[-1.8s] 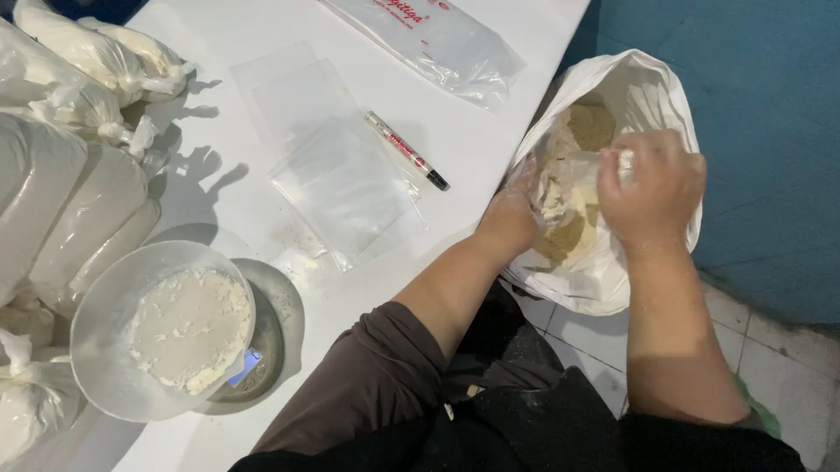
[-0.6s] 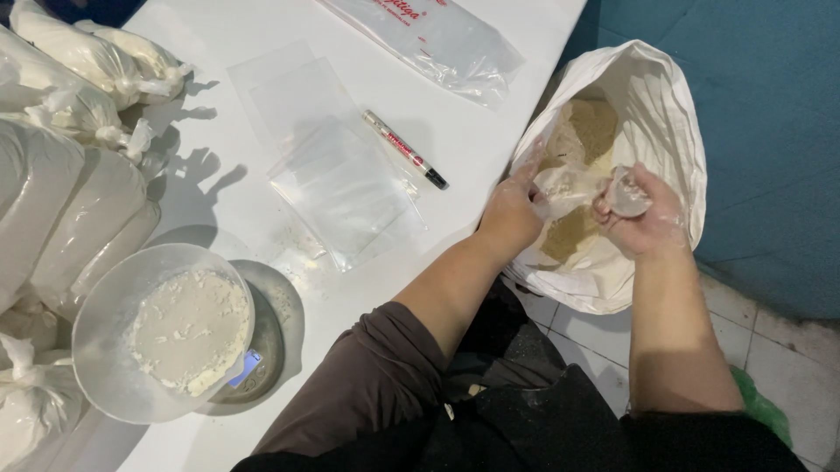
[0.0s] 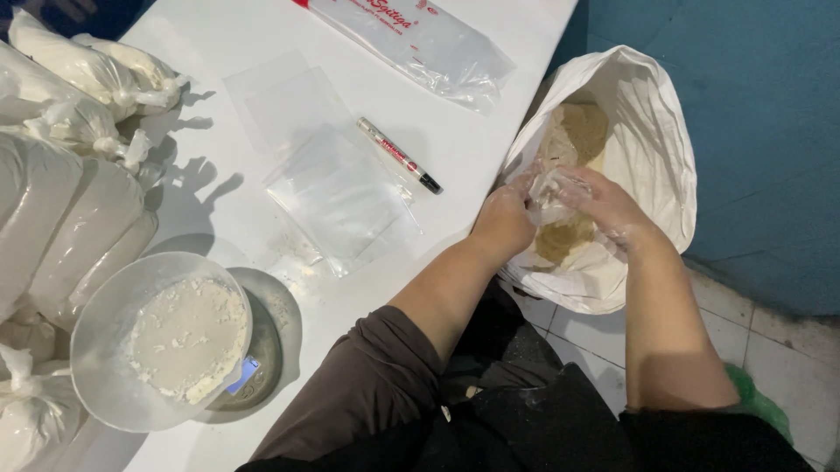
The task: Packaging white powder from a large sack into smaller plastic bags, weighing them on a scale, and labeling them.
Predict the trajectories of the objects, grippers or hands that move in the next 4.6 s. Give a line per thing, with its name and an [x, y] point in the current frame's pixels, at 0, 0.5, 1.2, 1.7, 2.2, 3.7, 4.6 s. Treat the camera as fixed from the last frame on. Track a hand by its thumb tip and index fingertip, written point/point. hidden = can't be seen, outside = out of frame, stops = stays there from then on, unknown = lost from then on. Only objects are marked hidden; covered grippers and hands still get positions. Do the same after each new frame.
clear plastic bag of white powder: [551, 194] [551, 190] [543, 196] [547, 197] [551, 211] [639, 185] [602, 197]
left hand: [538, 204]/[537, 165] [538, 207]/[532, 150] [544, 202]/[549, 170] [540, 200]/[545, 157] [554, 226]/[560, 190] [605, 225]/[600, 183] [624, 216]/[604, 194]
right hand: [554, 196]/[560, 172] [522, 214]/[530, 177] [523, 212]/[525, 186] [528, 220]/[535, 184] [546, 229]/[537, 206] [711, 127]/[672, 163] [630, 163]/[605, 188]

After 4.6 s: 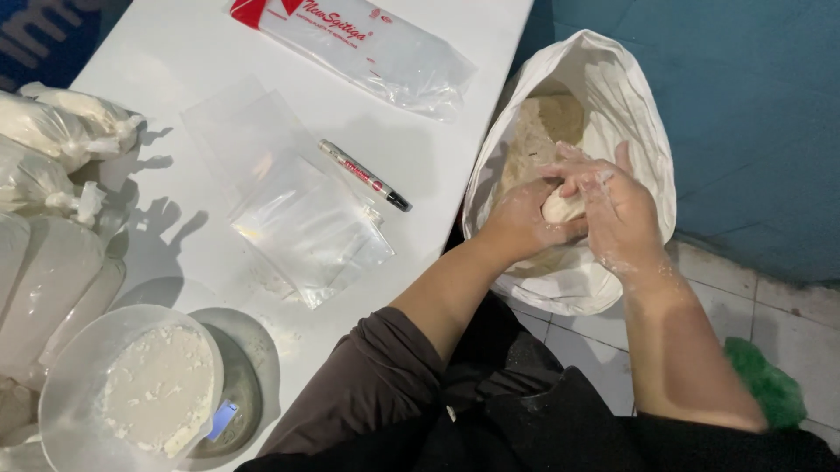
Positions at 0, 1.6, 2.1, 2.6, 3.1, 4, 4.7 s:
clear plastic bag of white powder: [567, 205] [687, 207] [455, 383] outside outside outside outside
left hand: [593, 222]/[574, 197] [540, 246]/[555, 228] [508, 221]/[531, 231] outside outside outside outside
right hand: [586, 172]/[566, 198] outside/[790, 159] unknown

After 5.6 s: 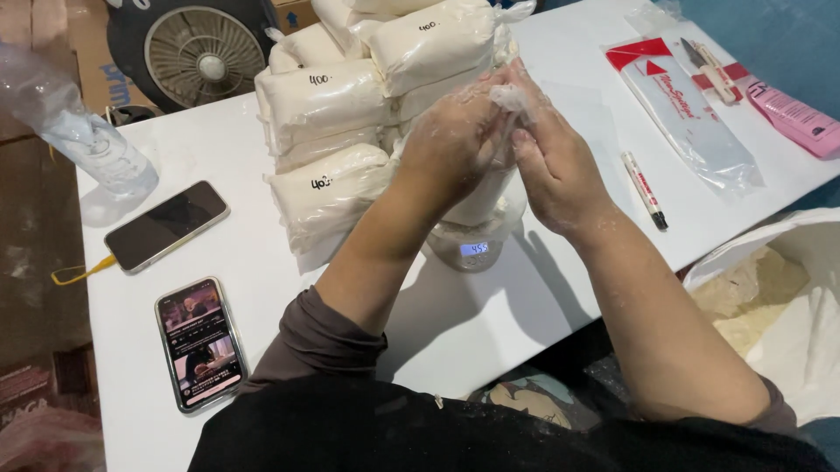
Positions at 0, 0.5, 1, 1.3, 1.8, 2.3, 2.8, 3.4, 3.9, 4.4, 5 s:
clear plastic scoop: hidden hidden hidden hidden hidden hidden hidden hidden [720, 328] [742, 314] [765, 292]
clear plastic bag of white powder: [488, 177] [484, 181] [482, 180] [481, 154] [484, 139] [482, 145] [502, 155] stops
left hand: [511, 118]/[514, 76] [498, 125]/[505, 110] [495, 118]/[505, 92] [478, 86]/[495, 91] [460, 68]/[473, 51] [456, 63]/[463, 25] [545, 166]/[533, 62] outside [804, 313]/[775, 301] [804, 288]/[762, 288] [794, 295]/[760, 275]
right hand: [521, 135]/[510, 72] [512, 138]/[498, 79] [504, 135]/[489, 87] [526, 115]/[529, 68] [578, 97]/[574, 40] [553, 89]/[555, 87] [641, 137]/[651, 93] outside [742, 323]/[742, 318] [765, 311]/[761, 314] [759, 310]/[768, 311]

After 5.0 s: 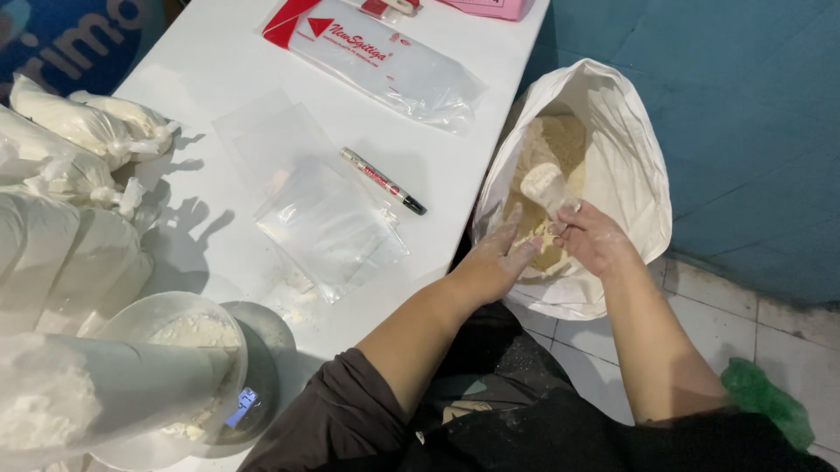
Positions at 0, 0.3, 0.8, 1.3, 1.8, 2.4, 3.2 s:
clear plastic scoop: [549, 190] [543, 203] [550, 203] [533, 219] [533, 223] [542, 227] [417, 133]
left hand: [541, 237]/[519, 208] [545, 234]/[522, 205] [556, 247]/[529, 201] [539, 242]/[523, 184] [516, 236]/[513, 200] [533, 249]/[515, 201] outside
right hand: [554, 211]/[562, 207] [541, 224]/[544, 205] [540, 222]/[546, 214] [520, 238]/[527, 194] [516, 250]/[517, 196] [533, 242]/[542, 215] [440, 71]/[410, 102]

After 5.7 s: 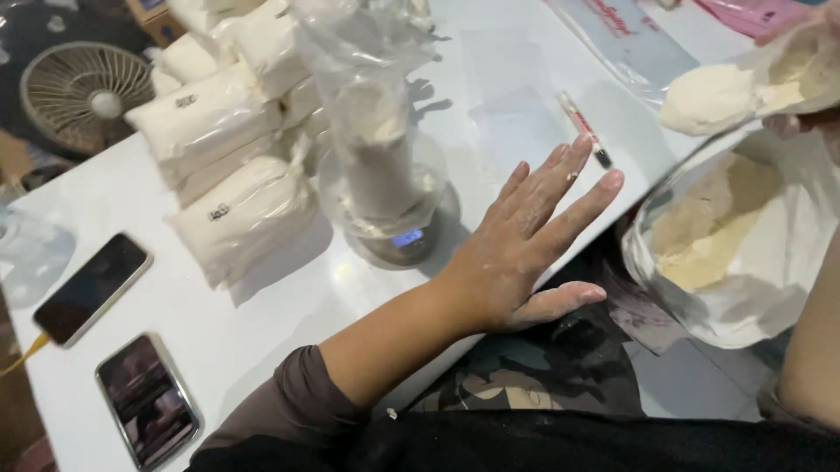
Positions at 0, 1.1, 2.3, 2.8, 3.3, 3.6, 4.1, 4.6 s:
clear plastic scoop: [748, 89] [735, 103] [328, 36] [381, 8] outside [782, 102] [821, 167] [807, 116]
left hand: [601, 295]/[612, 185] [673, 210]/[646, 64] [352, 151]/[260, 89] [355, 151]/[223, 80] [414, 230]/[324, 112] [647, 182]/[637, 69] [817, 143]/[782, 112] [764, 136]/[746, 67]
right hand: [774, 65]/[758, 40] [796, 64]/[767, 72] [311, 41]/[317, 39] outside [589, 14]/outside outside/[833, 69] [812, 174]/[837, 137] outside

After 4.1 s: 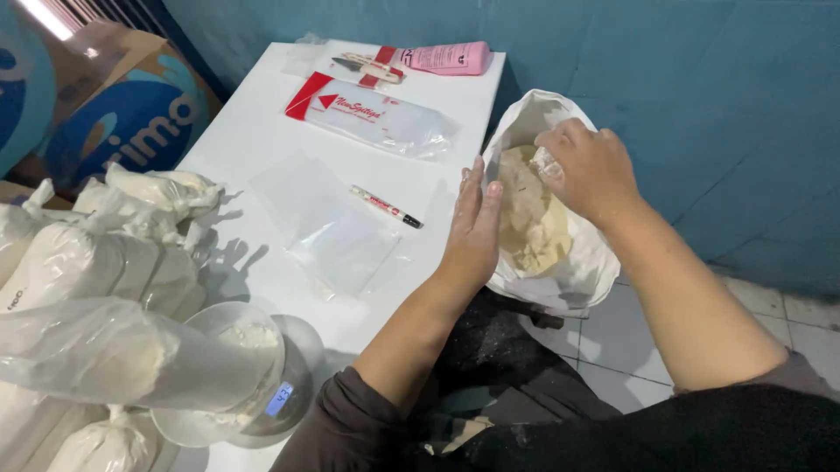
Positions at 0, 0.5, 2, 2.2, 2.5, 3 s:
clear plastic scoop: [549, 164] [490, 160] [28, 322] [23, 342] [15, 370] [42, 360]
left hand: [498, 184]/[480, 160] [417, 240]/[393, 181] [105, 445]/outside [120, 441]/outside [157, 420]/outside [194, 387]/outside
right hand: [548, 171]/[542, 141] [499, 126]/[508, 116] outside/[27, 273] unknown

